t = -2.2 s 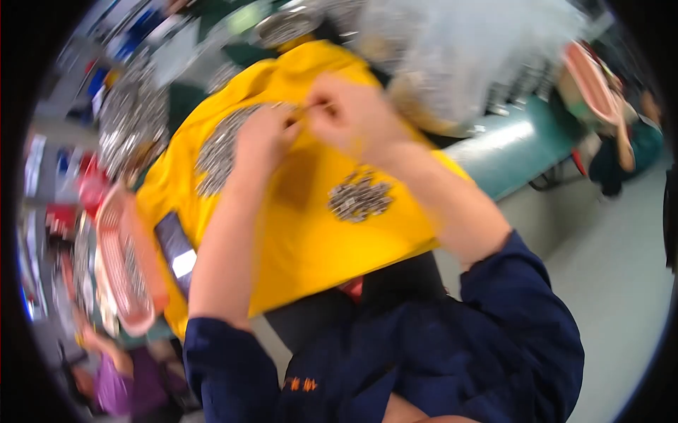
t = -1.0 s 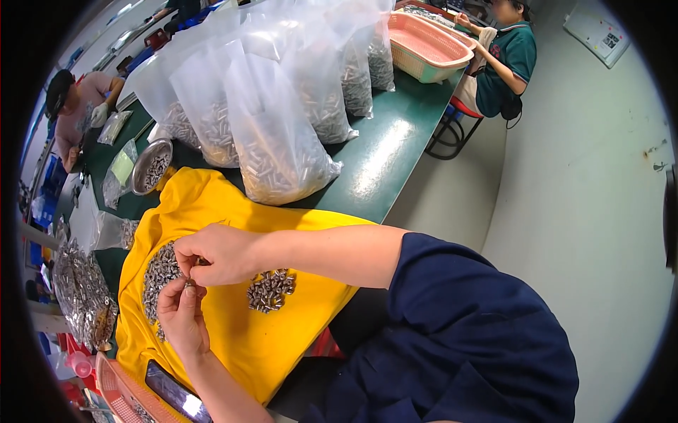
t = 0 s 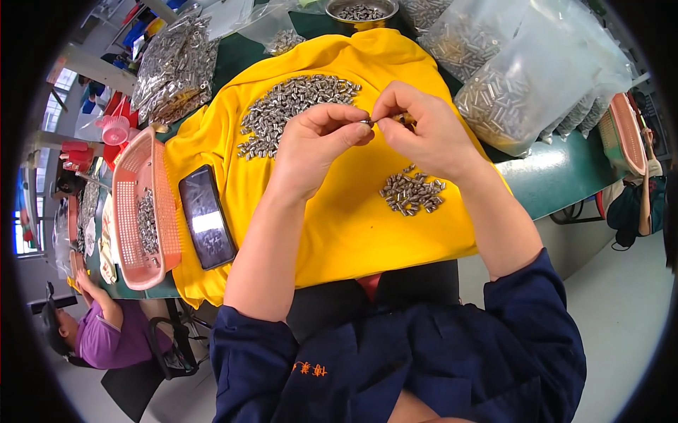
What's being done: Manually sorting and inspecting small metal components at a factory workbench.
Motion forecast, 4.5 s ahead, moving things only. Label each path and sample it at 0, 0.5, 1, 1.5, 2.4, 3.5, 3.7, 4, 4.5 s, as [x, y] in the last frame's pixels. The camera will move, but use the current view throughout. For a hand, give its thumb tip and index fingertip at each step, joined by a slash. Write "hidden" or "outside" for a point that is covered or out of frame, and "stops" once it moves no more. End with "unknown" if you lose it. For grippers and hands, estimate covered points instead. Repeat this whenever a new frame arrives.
thin metal pin tool: [373, 122] [374, 124] [370, 124] [378, 113] [375, 116] [406, 73] [391, 93] [378, 113] [379, 119]
small silver metal sleeve: hidden hidden hidden hidden hidden hidden [362, 105] [369, 113] [376, 120]
left hand: [359, 128]/[363, 116] [366, 128]/[368, 119] [351, 128]/[355, 118] [353, 118]/[358, 106] [360, 120]/[364, 109] [342, 111]/[348, 107] [358, 108]/[359, 99] [358, 115]/[363, 103] [366, 123]/[370, 113]
right hand: [386, 125]/[382, 118] [383, 127]/[386, 119] [387, 122]/[389, 116] [390, 118]/[390, 111] [382, 118]/[384, 111] [416, 78]/[417, 74] [407, 95]/[405, 88] [389, 115]/[384, 110] [387, 122]/[391, 117]

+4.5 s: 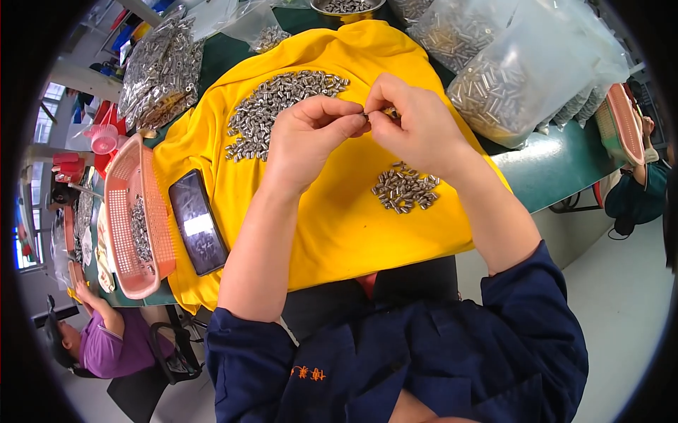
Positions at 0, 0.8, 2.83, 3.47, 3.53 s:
left hand: [353, 119]/[357, 109] [344, 112]/[349, 99] [319, 135]/[318, 134] [335, 101]/[339, 94] [337, 105]/[341, 96]
right hand: [375, 118]/[379, 112] [377, 110]/[376, 102] [401, 87]/[401, 84] stops

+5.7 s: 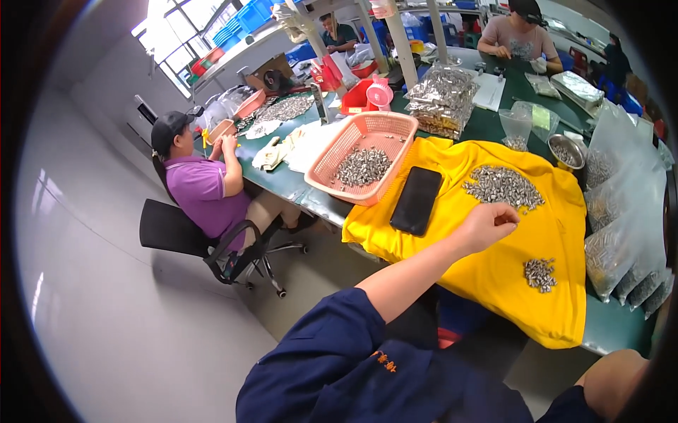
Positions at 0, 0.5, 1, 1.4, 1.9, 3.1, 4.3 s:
thin metal pin tool: hidden hidden hidden [549, 212] [544, 228] [536, 232] [542, 225]
small silver metal sleeve: hidden hidden hidden [533, 211] [536, 227] [529, 233] hidden
left hand: [513, 229]/[514, 224] [512, 236]/[513, 232] [532, 233]/[533, 227] [529, 213]/[532, 209] [533, 228]/[537, 222] [527, 233]/[529, 230] [530, 225]/[533, 220]

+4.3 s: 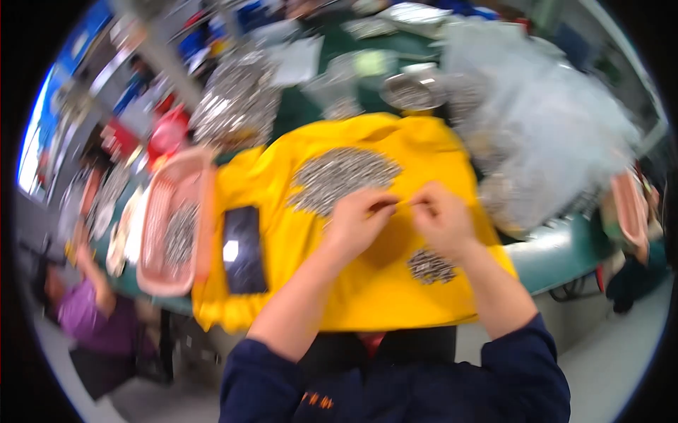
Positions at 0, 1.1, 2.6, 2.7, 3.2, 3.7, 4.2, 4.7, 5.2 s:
thin metal pin tool: [408, 202] [426, 205] [424, 179] [424, 181] [411, 199] [409, 205] [418, 195] [413, 198] [412, 203]
left hand: [392, 208]/[395, 198] [412, 209]/[414, 203] [377, 196]/[373, 191] [376, 196]/[376, 191] [397, 203]/[400, 194] [396, 207]/[400, 201] [391, 202]/[396, 193] [392, 200]/[397, 189] [400, 204]/[403, 195]
right hand: [419, 205]/[419, 203] [429, 205]/[427, 204] [432, 184]/[433, 178] [432, 185]/[432, 180] [421, 201]/[420, 196] [415, 209]/[416, 204] [423, 196]/[424, 195] [419, 200]/[421, 197] [418, 206]/[419, 202]

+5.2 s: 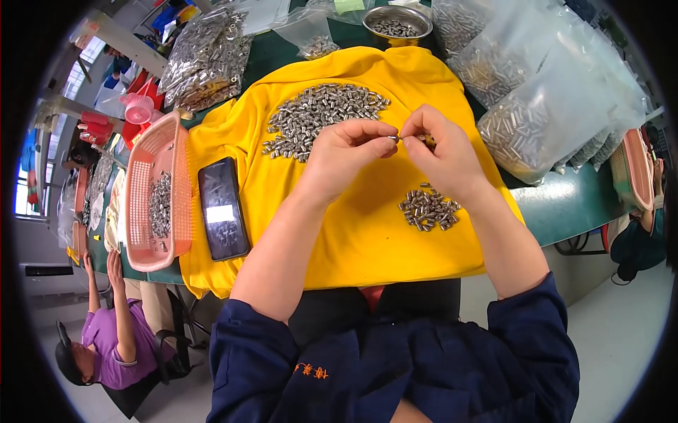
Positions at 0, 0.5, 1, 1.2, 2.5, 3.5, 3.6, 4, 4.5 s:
thin metal pin tool: [400, 139] [411, 131] [422, 126] [425, 121] [415, 115] [396, 144] [397, 142] [406, 124] [401, 135]
left hand: [387, 141]/[391, 131] [397, 138]/[399, 130] [403, 133]/[403, 127] [399, 130]/[401, 126] [387, 146]/[391, 138] [384, 147]/[389, 141] [384, 147]/[389, 141] [376, 144]/[384, 134] [381, 137]/[386, 128]
right hand: [408, 142]/[409, 136] [415, 134]/[417, 132] [425, 126]/[426, 120] [426, 121]/[425, 117] [424, 116]/[424, 114] [404, 145]/[406, 139] [405, 146]/[407, 139] [417, 127]/[419, 123] [409, 138]/[410, 134]

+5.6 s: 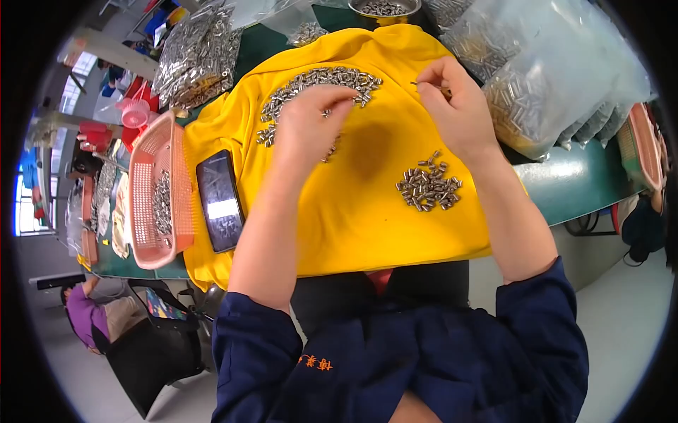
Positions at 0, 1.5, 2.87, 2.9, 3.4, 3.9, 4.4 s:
thin metal pin tool: [414, 82] [388, 117] [389, 112] [389, 112] [389, 115] [387, 118] [418, 72]
left hand: [355, 111]/[358, 99] [375, 123]/[377, 112] [366, 116]/[374, 107] [367, 116]/[375, 107] [368, 115]/[375, 106] [374, 117]/[379, 111] [394, 138]/[399, 120]
right hand: [423, 86]/[423, 82] [397, 119]/[394, 115] [399, 114]/[400, 108] [398, 114]/[399, 109] [398, 117]/[397, 112] [395, 119]/[396, 113] [429, 78]/[430, 70]

